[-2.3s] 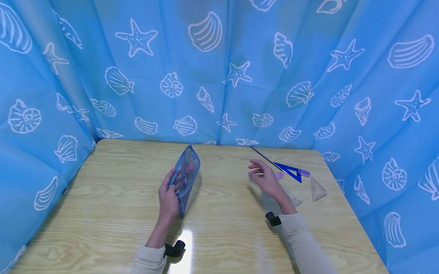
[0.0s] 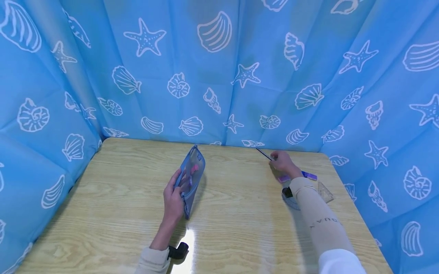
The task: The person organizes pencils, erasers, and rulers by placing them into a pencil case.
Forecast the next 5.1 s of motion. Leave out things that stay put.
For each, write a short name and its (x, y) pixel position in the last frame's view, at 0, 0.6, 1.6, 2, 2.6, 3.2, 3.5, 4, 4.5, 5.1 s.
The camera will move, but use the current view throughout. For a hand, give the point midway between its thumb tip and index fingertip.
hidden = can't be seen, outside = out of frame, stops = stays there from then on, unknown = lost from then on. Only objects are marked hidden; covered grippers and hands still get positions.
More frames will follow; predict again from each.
dark striped pencil: (272, 161) (272, 160) (271, 164) (270, 164) (271, 163) (274, 161) (276, 159) (276, 155) (270, 160) (262, 164)
right hand: (272, 157) (270, 159) (272, 161) (270, 162) (270, 161) (272, 155) (273, 152) (275, 149) (270, 150) (263, 153)

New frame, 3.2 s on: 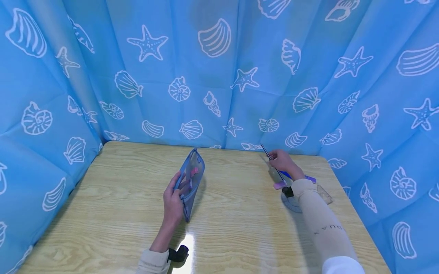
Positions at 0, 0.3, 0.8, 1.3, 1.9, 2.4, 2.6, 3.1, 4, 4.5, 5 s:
dark striped pencil: (273, 164) (275, 161) (275, 157) (269, 161) (261, 166) (251, 169) (246, 170) (232, 168) (213, 154) (199, 165) (195, 173)
right hand: (271, 157) (272, 155) (274, 152) (269, 152) (262, 156) (253, 160) (248, 160) (235, 158) (216, 147) (202, 159) (197, 165)

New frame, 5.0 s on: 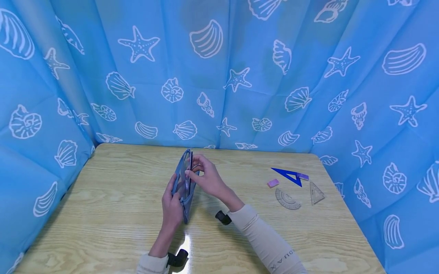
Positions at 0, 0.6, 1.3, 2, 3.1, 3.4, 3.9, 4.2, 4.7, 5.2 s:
right hand: (192, 165) (194, 163) (202, 163) (240, 179) (271, 183) (277, 182) (275, 183) (273, 183) stops

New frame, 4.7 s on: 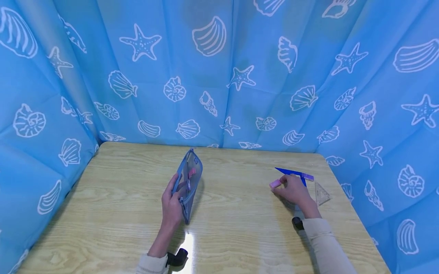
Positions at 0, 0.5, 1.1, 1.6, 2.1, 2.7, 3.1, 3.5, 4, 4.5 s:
pink eraser: (275, 184) (274, 184) (274, 184) (273, 184) (269, 184) (261, 187) (257, 186) (252, 186) (245, 185) (237, 186)
right hand: (277, 184) (275, 184) (275, 184) (274, 182) (270, 183) (263, 186) (259, 185) (254, 185) (247, 183) (240, 185)

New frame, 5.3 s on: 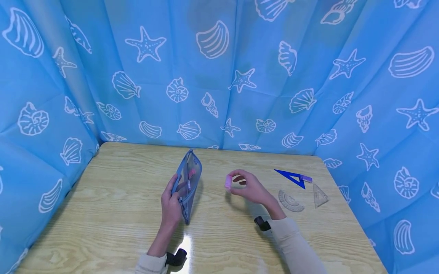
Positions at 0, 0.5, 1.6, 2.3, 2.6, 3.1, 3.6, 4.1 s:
pink eraser: (228, 182) (215, 170) (198, 168) (194, 186) stops
right hand: (232, 181) (219, 169) (202, 168) (199, 173) (206, 168) (224, 177) (250, 181) (277, 182)

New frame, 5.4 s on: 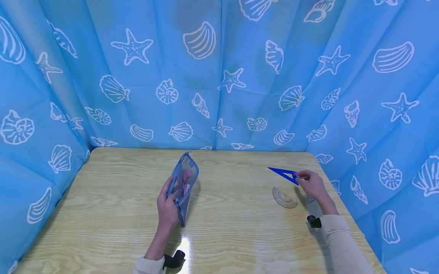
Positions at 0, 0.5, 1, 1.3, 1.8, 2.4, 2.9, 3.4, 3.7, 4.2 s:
purple eraser: (299, 175) (299, 175) (299, 175) (299, 175) (299, 175) (297, 174) (295, 175) (292, 173) (291, 171) (286, 169)
right hand: (297, 175) (302, 173) (304, 174) (303, 175) (299, 174) (296, 173) (294, 175) (293, 172) (292, 170) (287, 169)

